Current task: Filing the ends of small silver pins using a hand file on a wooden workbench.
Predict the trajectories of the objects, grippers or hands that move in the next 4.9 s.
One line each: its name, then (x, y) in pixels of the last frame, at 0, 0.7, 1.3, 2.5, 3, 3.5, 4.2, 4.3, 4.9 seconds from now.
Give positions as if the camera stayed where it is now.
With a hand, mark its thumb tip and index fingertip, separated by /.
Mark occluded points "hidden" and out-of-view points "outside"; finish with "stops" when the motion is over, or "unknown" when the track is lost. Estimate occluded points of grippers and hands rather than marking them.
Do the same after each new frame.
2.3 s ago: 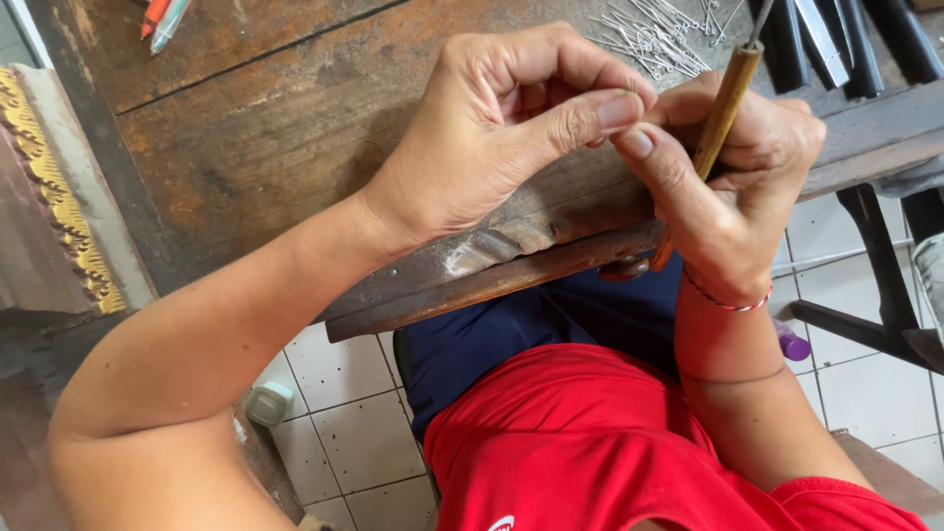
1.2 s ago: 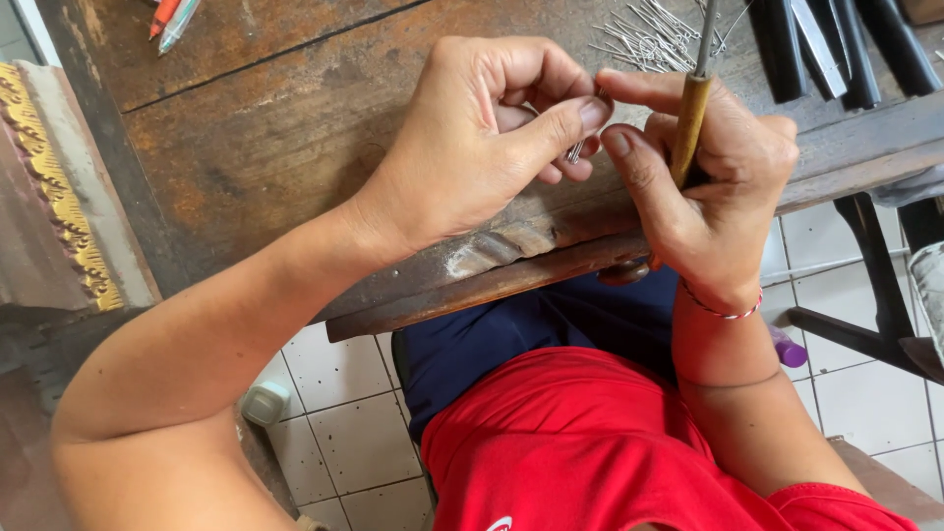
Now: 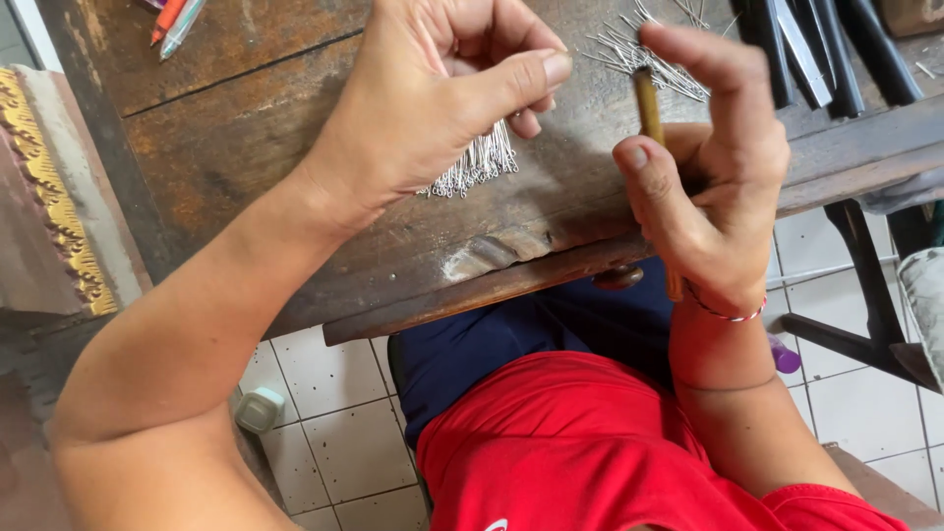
hand file with wooden handle: (647, 97) (603, 123) (618, 108) (676, 244) (562, 301) (530, 292) (492, 278) (512, 287) (616, 350)
small bunch of silver pins: (569, 56) (555, 63) (565, 55) (466, 321) (468, 286) (471, 285) (467, 286) (470, 286) (565, 374)
left hand: (570, 63)/(561, 81) (546, 76)/(538, 79) (559, 64)/(551, 68) (464, 334)/(470, 325) (468, 299)/(477, 291) (467, 297)/(477, 290) (466, 299)/(475, 297) (466, 300)/(477, 294) (559, 392)/(564, 376)
right hand: (628, 128)/(667, 28) (608, 147)/(594, 77) (623, 138)/(616, 61) (675, 176)/(685, 205) (567, 311)/(555, 290) (552, 299)/(518, 289) (529, 298)/(494, 282) (526, 302)/(498, 262) (570, 375)/(574, 372)

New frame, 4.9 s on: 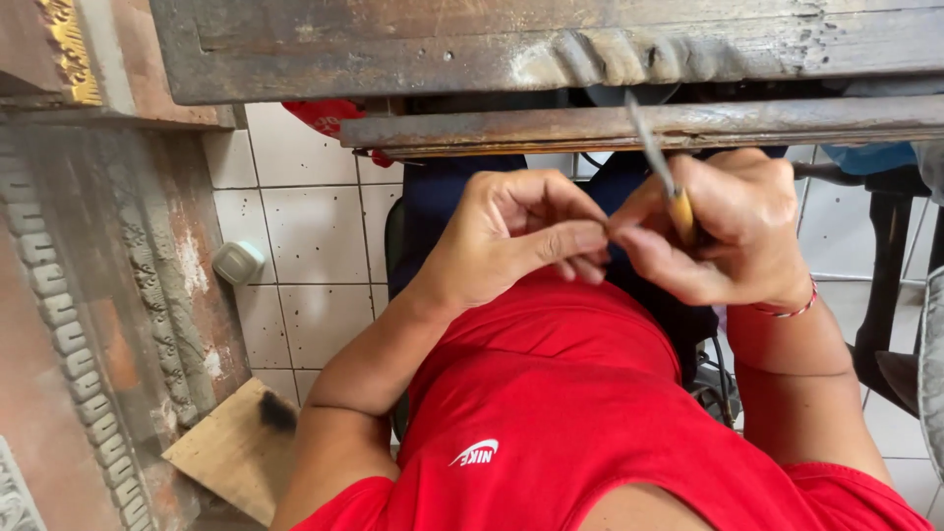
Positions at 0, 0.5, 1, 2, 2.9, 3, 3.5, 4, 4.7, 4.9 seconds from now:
hand file with wooden handle: (680, 209) (631, 133) (592, 154) (625, 130) (585, 128) (593, 126) (757, 19) outside outside outside
small bunch of silver pins: (608, 229) (535, 94) (530, 89) (541, 100) (555, 80) hidden hidden hidden hidden hidden
left hand: (598, 243)/(603, 234) (528, 112)/(536, 116) (527, 102)/(535, 111) (538, 114)/(536, 108) (541, 76)/(546, 117) (544, 76)/(544, 98) (488, 19)/(501, 24) outside outside outside
right hand: (615, 229)/(618, 230) (618, 163)/(649, 81) (607, 183)/(591, 149) (631, 152)/(616, 92) (603, 152)/(581, 94) (620, 170)/(593, 112) (729, 52)/outside outside outside outside

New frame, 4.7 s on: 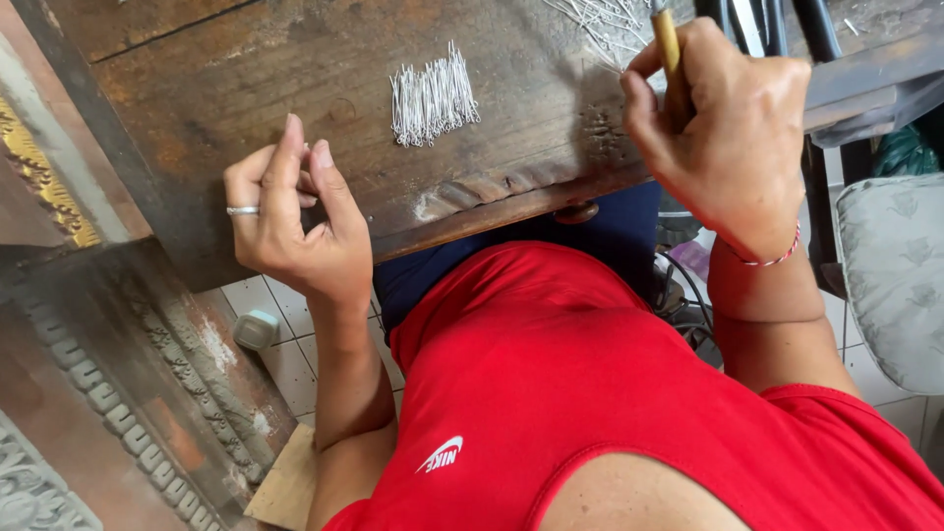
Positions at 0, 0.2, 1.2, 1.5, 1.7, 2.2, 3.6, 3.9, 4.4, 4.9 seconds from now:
hand file with wooden handle: (667, 38) (654, 51) (631, 85) (661, 100) (706, 91) (682, 151) (682, 85) (659, 112) (626, 162) (598, 178)
small bunch of silver pins: (612, 62) (612, 62) (598, 70) (619, 85) (642, 82) (602, 159) (583, 121) (609, 121) (579, 161) (537, 187)
left hand: (310, 141)/(292, 120) (306, 146)/(285, 125) (279, 157)/(248, 122) (287, 152)/(233, 116) (288, 155)/(234, 112) (532, 211)/(502, 170) (581, 130)/(583, 120) (601, 134)/(604, 126) (572, 169)/(581, 167) (540, 199)/(543, 180)
right hand: (640, 66)/(656, 73) (634, 79)/(652, 77) (620, 92)/(642, 89) (635, 112)/(655, 103) (654, 108)/(678, 114) (619, 158)/(666, 172) (640, 106)/(655, 123) (614, 137)/(637, 143) (564, 210)/(573, 123) (535, 205)/(544, 153)

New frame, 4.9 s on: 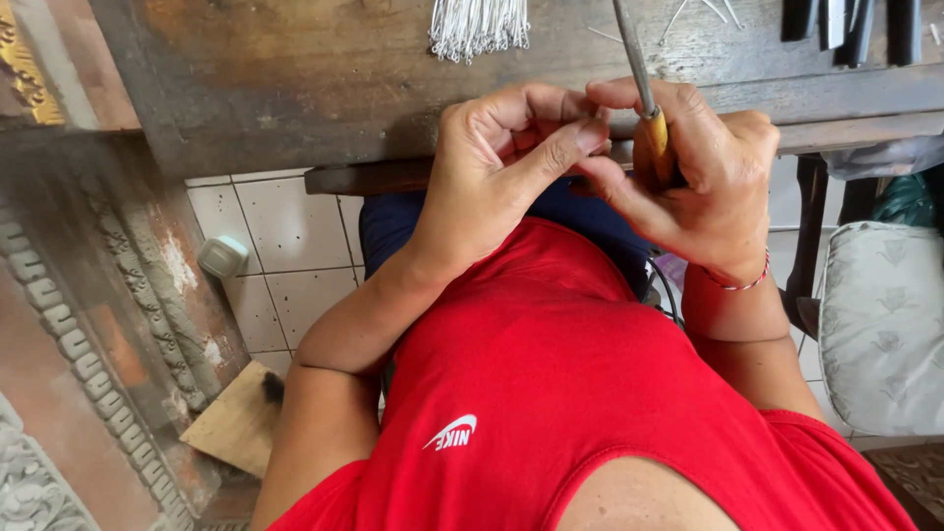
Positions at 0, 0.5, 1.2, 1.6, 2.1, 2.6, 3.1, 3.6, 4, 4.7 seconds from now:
hand file with wooden handle: (655, 133) (663, 112) (628, 124) (611, 115) (593, 152) (580, 192) (552, 192) (573, 172) (569, 136) (533, 150)
small bunch of silver pins: (600, 117) (581, 146) (569, 171) (550, 153) (521, 159) (507, 165) (502, 170) (501, 169) (513, 176) (488, 185)
left hand: (595, 136)/(600, 118) (573, 162)/(572, 154) (565, 186)/(562, 183) (547, 167)/(543, 167) (516, 170)/(512, 175) (498, 171)/(496, 184) (491, 174)/(493, 185) (492, 177)/(492, 177) (507, 184)/(495, 188) (479, 197)/(480, 203)
right hand: (578, 150)/(602, 93) (588, 140)/(596, 138) (573, 157)/(589, 170) (560, 144)/(568, 151) (551, 194)/(569, 103) (562, 230)/(566, 152) (548, 223)/(531, 169) (553, 203)/(559, 132) (525, 166)/(538, 172) (504, 179)/(510, 176)

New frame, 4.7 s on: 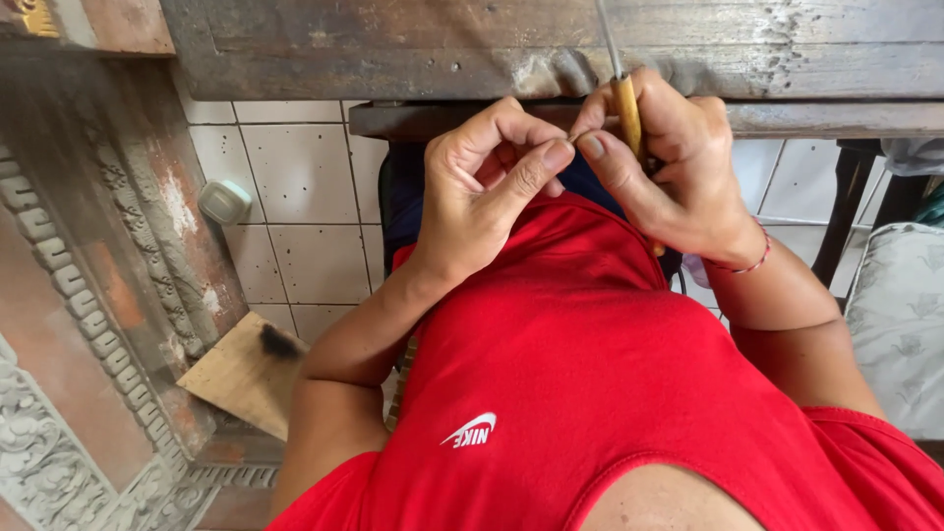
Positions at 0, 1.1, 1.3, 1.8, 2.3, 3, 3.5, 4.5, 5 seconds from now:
hand file with wooden handle: (627, 103) (618, 132) (600, 132) (597, 118) (604, 149) (640, 124) (643, 107) (621, 92) (595, 158)
small bunch of silver pins: (571, 140) (555, 166) (545, 163) (537, 153) (523, 103) (577, 150) (575, 142) (551, 127) (528, 105)
left hand: (564, 152)/(561, 159) (553, 175)/(542, 180) (542, 177)/(535, 174) (529, 162)/(530, 161) (516, 116)/(524, 117) (570, 167)/(568, 165) (570, 160)/(565, 155) (545, 140)/(551, 143) (522, 117)/(528, 118)
right hand: (588, 134)/(592, 133) (571, 157)/(616, 180) (561, 156)/(582, 169) (553, 136)/(554, 138) (596, 172)/(593, 109) (587, 145)/(590, 140) (582, 134)/(584, 141) (563, 115)/(567, 128) (588, 183)/(599, 127)

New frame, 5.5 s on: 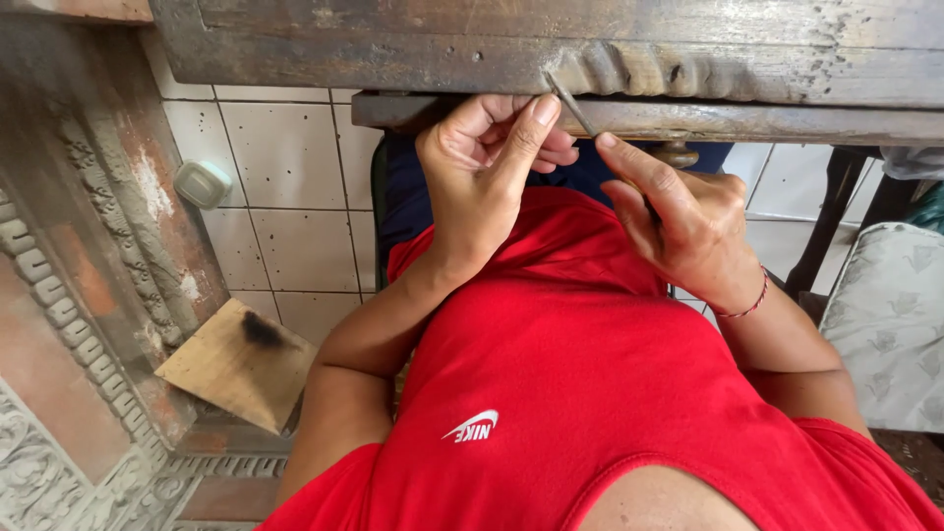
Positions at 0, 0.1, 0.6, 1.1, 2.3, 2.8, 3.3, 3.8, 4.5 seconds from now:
hand file with wooden handle: (609, 152) (606, 148) (619, 136) (572, 99) (680, 231) (658, 135) (668, 116) (611, 150) (594, 123)
small bunch of silver pins: (553, 93) (554, 92) (555, 85) (549, 83) (599, 258) (605, 171) (565, 122) (549, 93) (549, 89)
left hand: (547, 107)/(556, 119) (549, 105)/(556, 118) (549, 102)/(555, 109) (552, 100)/(556, 108) (595, 252)/(592, 259) (603, 192)/(603, 176) (559, 141)/(566, 140) (543, 111)/(548, 112) (544, 107)/(550, 110)
right hand: (611, 180)/(612, 142) (606, 170)/(604, 135) (621, 166)/(618, 123) (595, 130)/(576, 88) (609, 262)/(606, 254) (616, 175)/(619, 164) (614, 144)/(637, 96) (609, 180)/(609, 137) (599, 147)/(583, 102)

